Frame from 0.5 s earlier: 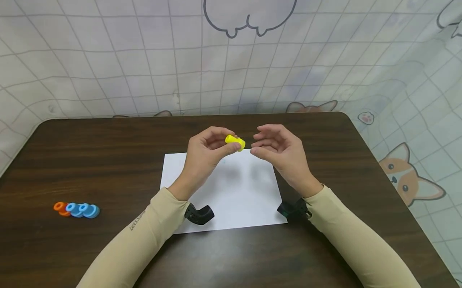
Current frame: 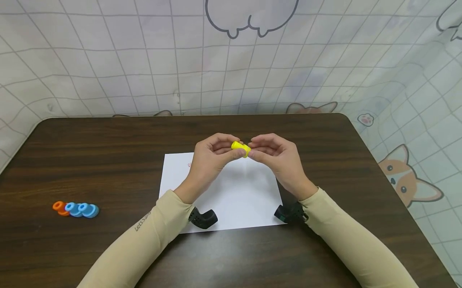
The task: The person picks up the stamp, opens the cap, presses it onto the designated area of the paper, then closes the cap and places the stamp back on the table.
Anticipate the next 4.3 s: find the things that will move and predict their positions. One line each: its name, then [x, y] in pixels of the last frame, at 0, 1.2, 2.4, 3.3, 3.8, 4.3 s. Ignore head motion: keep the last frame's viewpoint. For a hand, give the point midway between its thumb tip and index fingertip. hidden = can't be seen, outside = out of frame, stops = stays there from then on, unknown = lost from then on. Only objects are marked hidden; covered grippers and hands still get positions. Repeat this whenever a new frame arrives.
yellow stamp: hidden [240, 145] [240, 145] [243, 145] [248, 150] [252, 160]
yellow stamp cap: hidden [248, 148] [248, 147] [269, 133] [288, 123] [296, 118]

